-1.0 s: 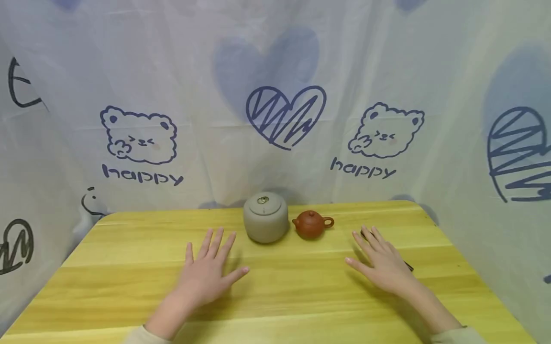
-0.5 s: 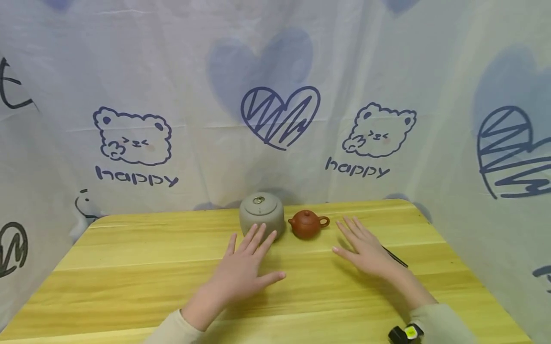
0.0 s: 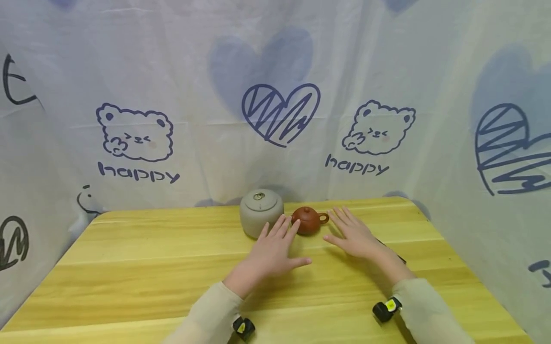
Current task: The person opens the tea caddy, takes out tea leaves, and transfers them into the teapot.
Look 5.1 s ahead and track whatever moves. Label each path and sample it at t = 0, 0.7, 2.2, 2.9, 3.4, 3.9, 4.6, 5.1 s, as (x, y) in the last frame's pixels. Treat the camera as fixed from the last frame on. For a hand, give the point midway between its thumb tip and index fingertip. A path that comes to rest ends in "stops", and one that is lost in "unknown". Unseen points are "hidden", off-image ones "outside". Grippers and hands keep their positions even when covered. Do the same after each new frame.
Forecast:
red clay teapot: (307, 223) (309, 222) (317, 247) (317, 264) (317, 268) (317, 268) (317, 267) hidden
red clay teapot lid: (306, 212) (307, 212) (317, 234) (317, 252) (317, 255) stops
left hand: (302, 236) (309, 230) (311, 255) (310, 278) (302, 273) (307, 252) (310, 252) unknown
right hand: (322, 221) (316, 219) (326, 245) (327, 264) (328, 262) (320, 243) (314, 250) (313, 249)

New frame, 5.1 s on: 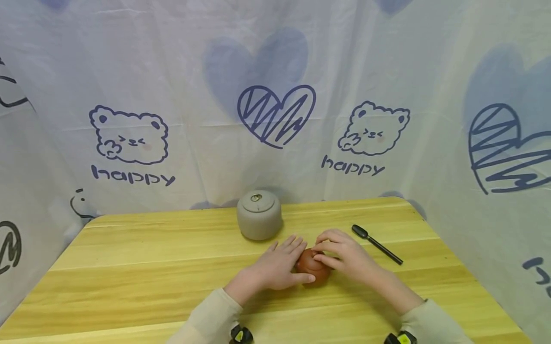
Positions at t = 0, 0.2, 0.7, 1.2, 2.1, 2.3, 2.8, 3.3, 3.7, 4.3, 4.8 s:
red clay teapot lid: (313, 258) (313, 257) (326, 247) (343, 251) (356, 267) stops
right hand: (310, 250) (311, 249) (324, 240) (341, 244) (351, 259) (351, 260) (352, 261) (350, 253) (335, 242) (303, 222) (282, 207)

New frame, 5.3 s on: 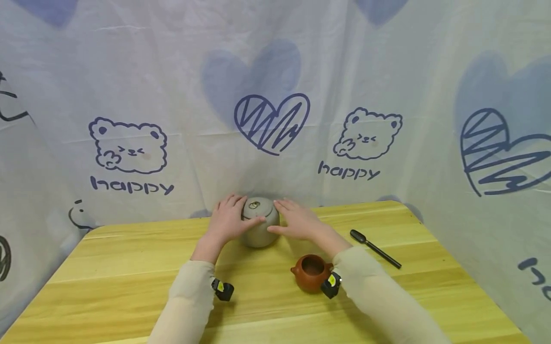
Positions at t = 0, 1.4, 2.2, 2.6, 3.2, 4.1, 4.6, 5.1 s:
gray tea caddy lid with ring pull: (257, 207) (247, 200) (214, 212) (207, 224) (206, 235) stops
left hand: (255, 205) (246, 200) (215, 211) (208, 222) (207, 232) (209, 236) stops

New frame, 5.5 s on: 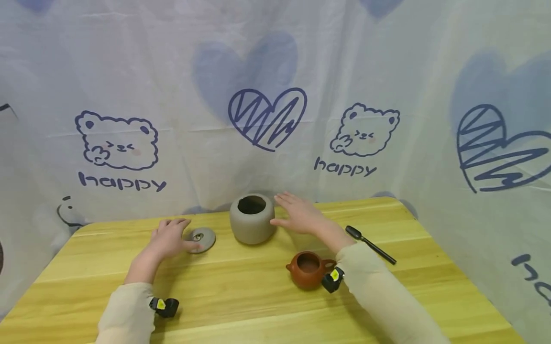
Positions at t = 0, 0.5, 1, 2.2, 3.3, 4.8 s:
dark tea scoop: (371, 245) (371, 245) (371, 245) (371, 245) (370, 244) (361, 226)
left hand: (200, 229) (209, 217) (230, 209) unknown
right hand: (272, 207) (294, 206) (317, 211) (381, 235) (377, 252) (371, 230)

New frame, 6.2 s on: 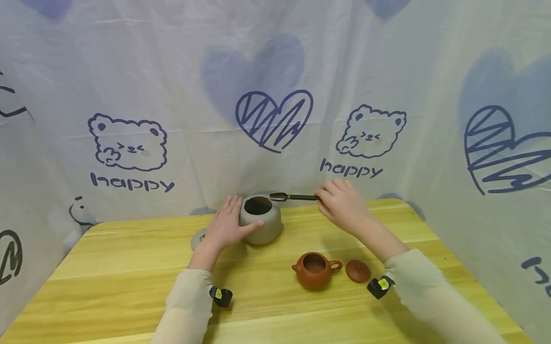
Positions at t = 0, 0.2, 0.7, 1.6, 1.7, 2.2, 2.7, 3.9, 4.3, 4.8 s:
dark tea scoop: (298, 197) (288, 195) (275, 202) (267, 205) (267, 204) (272, 205) (276, 205) (287, 199) (309, 203) (335, 214)
scoopful of dark tea leaves: hidden hidden hidden hidden hidden hidden (261, 210) (265, 201) (287, 203) (309, 213)
right hand: (312, 196) (305, 193) (290, 196) (271, 199) (271, 201) (271, 201) (280, 199) (301, 195) (324, 199) (349, 211)

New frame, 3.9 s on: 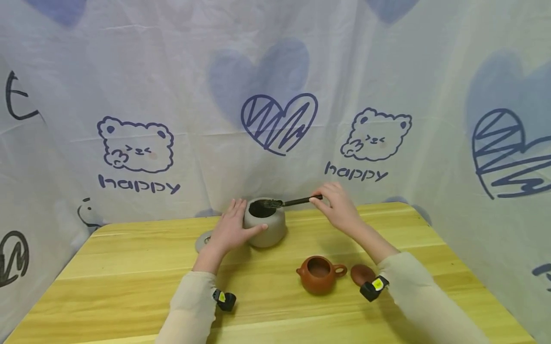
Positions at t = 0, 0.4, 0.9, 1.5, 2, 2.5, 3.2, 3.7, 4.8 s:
dark tea scoop: (292, 202) (314, 205) (340, 216) (348, 238) (350, 252) (347, 257) (344, 253) (344, 252) (331, 217)
scoopful of dark tea leaves: (269, 204) (292, 205) (314, 215) (321, 237) (325, 254) (321, 262) (319, 264) (318, 270) (318, 270)
right hand: (306, 198) (328, 202) (354, 213) (364, 234) (364, 246) (360, 250) (356, 246) (355, 244) (345, 215)

